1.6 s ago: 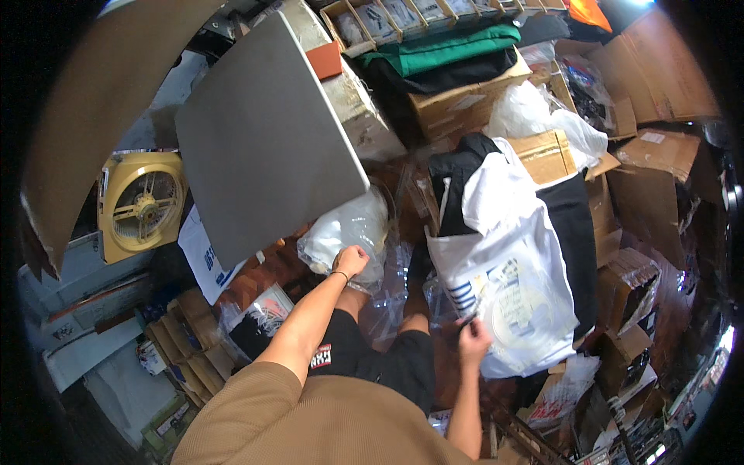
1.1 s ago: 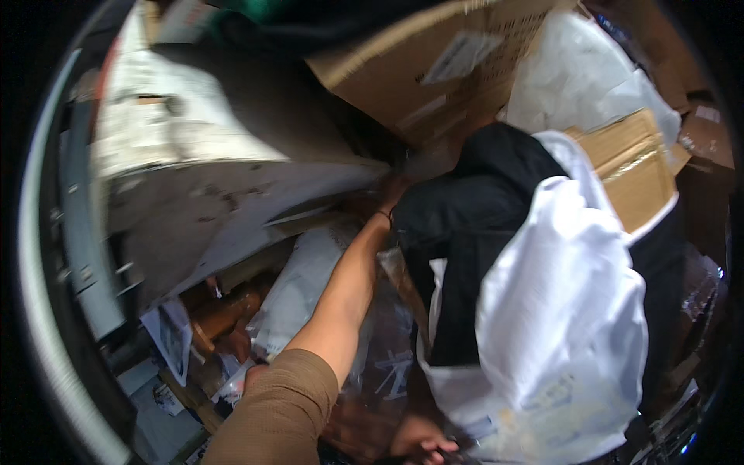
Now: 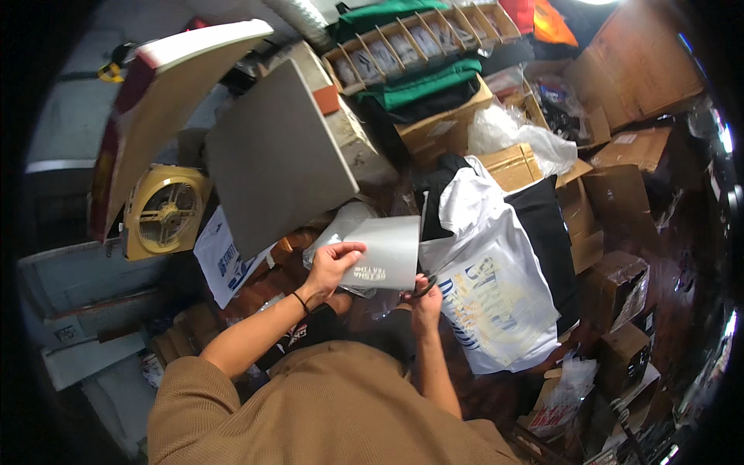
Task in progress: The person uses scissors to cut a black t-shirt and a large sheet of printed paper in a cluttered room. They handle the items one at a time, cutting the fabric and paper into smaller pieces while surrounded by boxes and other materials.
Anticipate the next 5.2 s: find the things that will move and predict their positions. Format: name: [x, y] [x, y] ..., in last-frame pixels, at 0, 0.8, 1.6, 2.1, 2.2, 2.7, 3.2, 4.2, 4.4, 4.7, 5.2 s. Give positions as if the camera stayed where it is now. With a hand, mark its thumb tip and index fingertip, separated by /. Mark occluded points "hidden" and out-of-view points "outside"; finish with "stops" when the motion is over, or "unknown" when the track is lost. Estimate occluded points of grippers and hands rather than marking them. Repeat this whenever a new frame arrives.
black-handled scissors: [421, 282] [352, 351] [341, 342] [332, 364] [344, 381] [359, 378] [353, 384] [352, 376] [345, 376] [349, 373] [335, 351]
white printed transfer sheet: [381, 251] [265, 301] [251, 311] [235, 304] [233, 306] [249, 339] [268, 362] [257, 357] [262, 363] [269, 359] [248, 338]
left hand: [360, 256]/[364, 248] [259, 309]/[253, 292] [260, 330]/[252, 315] [241, 321]/[225, 297] [237, 322]/[223, 293] [252, 363]/[244, 334] [272, 382]/[267, 356] [266, 380]/[257, 357] [267, 382]/[258, 357] [272, 380]/[264, 356] [228, 321]/[219, 313]
right hand: [421, 279]/[413, 282] [334, 393]/[361, 368] [335, 379]/[347, 369] [329, 405]/[351, 385] [345, 425]/[368, 396] [368, 430]/[405, 397] [362, 424]/[390, 398] [361, 409]/[383, 387] [356, 410]/[377, 387] [361, 403]/[378, 383] [341, 379]/[363, 371]

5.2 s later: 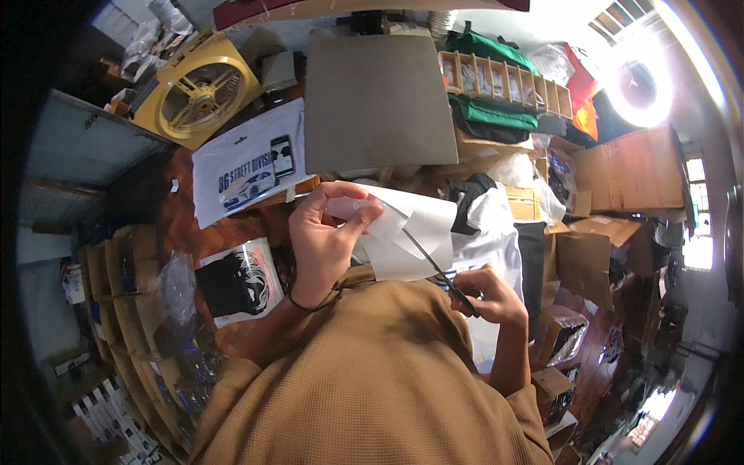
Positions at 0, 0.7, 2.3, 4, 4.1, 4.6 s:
black-handled scissors: [444, 277] [518, 264] [468, 273] [486, 253] [483, 247] [479, 253]
white printed transfer sheet: [401, 230] [376, 150] [436, 247] [360, 207] [361, 214] hidden
small printed label cutout: hidden hidden [400, 270] hidden hidden [332, 259]
left hand: [378, 206]/[366, 193] [370, 124]/[355, 94] [414, 265]/[439, 229] [358, 230]/[355, 214] [351, 231]/[348, 215] [335, 255]/[334, 247]
right hand: [453, 302]/[459, 302] [514, 310]/[509, 306] [486, 300]/[486, 287] [471, 266]/[470, 271] [468, 264]/[467, 267] [464, 268]/[465, 274]

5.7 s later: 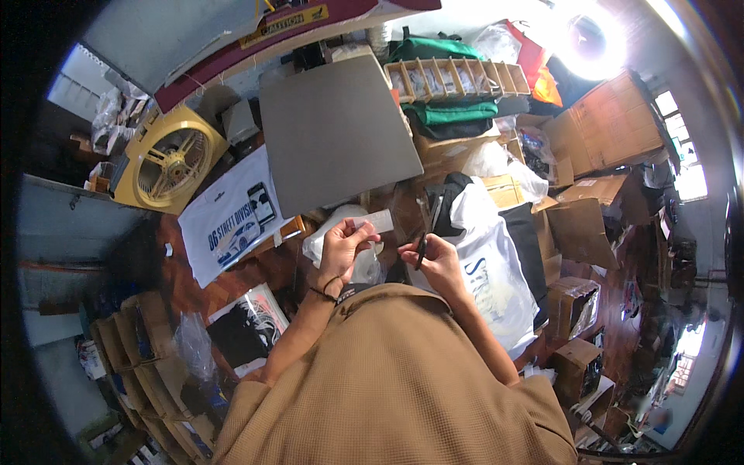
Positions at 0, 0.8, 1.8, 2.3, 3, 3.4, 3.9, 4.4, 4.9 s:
black-handled scissors: [428, 232] [445, 220] [412, 270] [412, 270] [414, 270] [423, 274] [420, 233] [413, 242] [404, 263]
small printed label cutout: [374, 222] [396, 232] [384, 218] [382, 221] [385, 226] [372, 224] [373, 230] [363, 233] [361, 223]
left hand: [368, 227]/[367, 225] [393, 237]/[390, 244] [385, 220]/[384, 226] [382, 221]/[383, 228] [388, 232]/[387, 235] [372, 225]/[371, 230] [374, 229]/[377, 229] [371, 229]/[376, 221] [371, 215]/[380, 210]
right hand: [406, 254]/[413, 251] [445, 246]/[430, 247] [412, 294]/[419, 289] [411, 292]/[420, 289] [412, 286]/[421, 287] [412, 280]/[418, 286] [399, 240]/[398, 238] [402, 272]/[405, 270] [399, 293]/[408, 284]

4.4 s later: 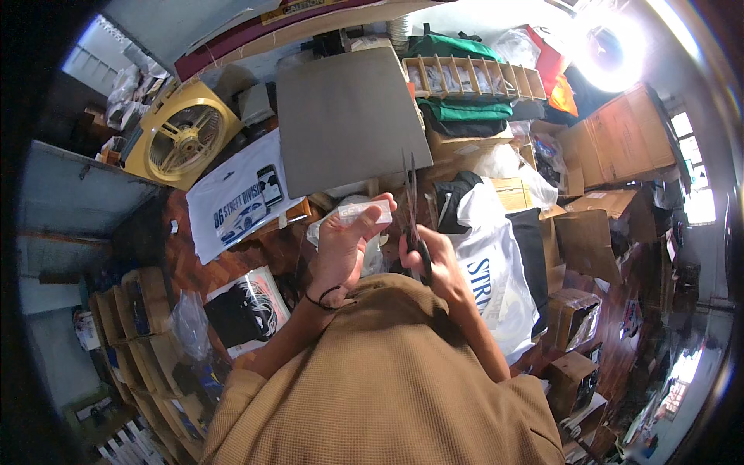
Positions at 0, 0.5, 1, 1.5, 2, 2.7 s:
black-handled scissors: [415, 227] [404, 248] [402, 243] [437, 192] [418, 177] [406, 236]
small printed label cutout: [365, 213] [363, 201] [361, 197] [374, 203] [397, 224] [391, 188]
left hand: [373, 208]/[379, 202] [374, 194]/[384, 190] [372, 190]/[384, 187] [378, 200]/[377, 195] [396, 224]/[396, 224] [391, 188]/[398, 184]
right hand: [401, 255]/[405, 255] [397, 278]/[407, 270] [394, 271]/[405, 267] [400, 220]/[404, 219] [410, 209]/[414, 215] [393, 261]/[404, 253]

